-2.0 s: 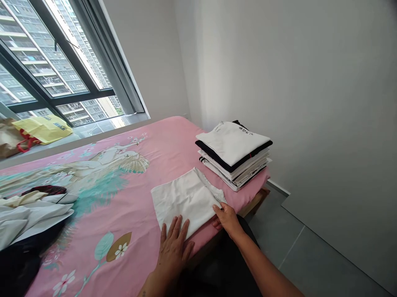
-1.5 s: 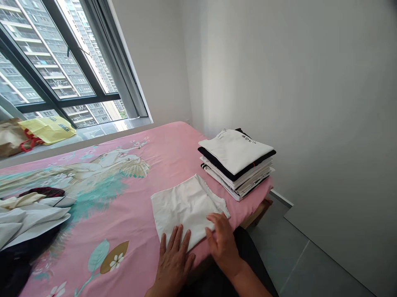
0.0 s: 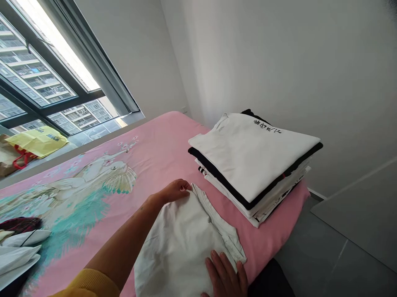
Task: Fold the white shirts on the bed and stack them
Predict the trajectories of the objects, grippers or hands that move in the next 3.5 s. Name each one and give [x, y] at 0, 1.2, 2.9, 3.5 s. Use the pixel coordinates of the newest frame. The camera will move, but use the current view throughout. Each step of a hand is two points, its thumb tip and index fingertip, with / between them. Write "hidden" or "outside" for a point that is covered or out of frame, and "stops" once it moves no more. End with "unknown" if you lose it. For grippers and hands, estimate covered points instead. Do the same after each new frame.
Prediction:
folded white T-shirt with black lettering: [186, 245] [183, 254] hidden outside
left hand: [186, 193]/[191, 191] [198, 247]/[201, 222] unknown

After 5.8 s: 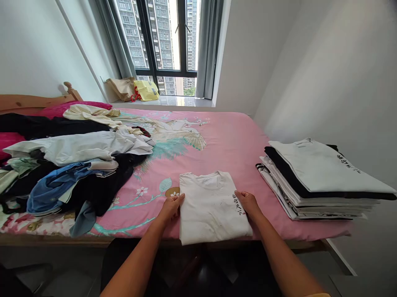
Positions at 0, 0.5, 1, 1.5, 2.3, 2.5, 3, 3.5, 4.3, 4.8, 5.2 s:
folded white T-shirt with black lettering: [211, 207] [211, 209] [214, 210] [215, 211] [212, 215] [211, 214] [212, 213] [214, 211] [213, 199] [213, 198] [210, 198]
left hand: [185, 194]/[180, 204] [188, 229]/[184, 236] [189, 231]/[186, 236] [187, 233]/[185, 236] [184, 234]/[183, 239] [183, 232]/[183, 238] [183, 236]/[182, 240] [184, 204]/[181, 214] [184, 177]/[183, 186] stops

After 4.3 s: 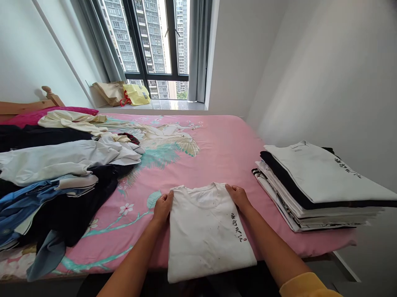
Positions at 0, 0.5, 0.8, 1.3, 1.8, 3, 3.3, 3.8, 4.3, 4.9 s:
folded white T-shirt with black lettering: [206, 231] [206, 226] [202, 228] [197, 242] [191, 267] stops
right hand: [228, 184]/[229, 193] [228, 185]/[226, 189] [227, 186]/[225, 190] [236, 194]/[235, 203] [249, 208]/[244, 206] [204, 217]/[206, 204] [205, 218]/[207, 204] [208, 220]/[209, 207] stops

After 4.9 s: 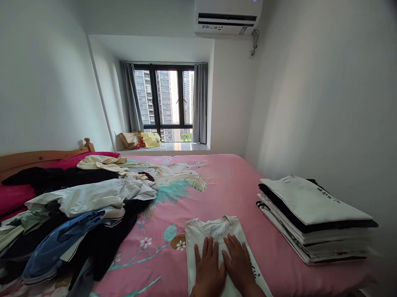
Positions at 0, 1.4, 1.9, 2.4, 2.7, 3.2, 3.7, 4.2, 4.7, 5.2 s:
folded white T-shirt with black lettering: [221, 257] [221, 257] [225, 248] [226, 254] [225, 255] [223, 261] [225, 258] [225, 259] [225, 260] [225, 264]
left hand: [227, 262]/[219, 241] [194, 252]/[190, 237] [194, 243]/[196, 229] [191, 223]/[190, 220] [191, 221]/[190, 225] [209, 255]/[207, 236] [200, 293]/[194, 294] outside outside outside
right hand: [225, 251]/[224, 238] [232, 242]/[233, 231] [237, 229]/[237, 221] [240, 217]/[234, 213] [234, 215]/[235, 218] [234, 241]/[232, 229] [275, 292]/[274, 286] [270, 289]/outside [271, 290]/[274, 294] [269, 288]/[272, 288]

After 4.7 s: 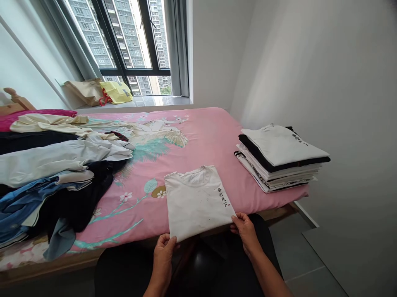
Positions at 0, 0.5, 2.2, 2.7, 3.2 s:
folded white T-shirt with black lettering: [197, 202] [198, 205] [197, 200] [252, 110] [278, 135]
right hand: [232, 215]/[234, 216] [230, 215]/[234, 212] [236, 189]/[227, 187] [302, 89]/[296, 87] [312, 137]/[313, 137]

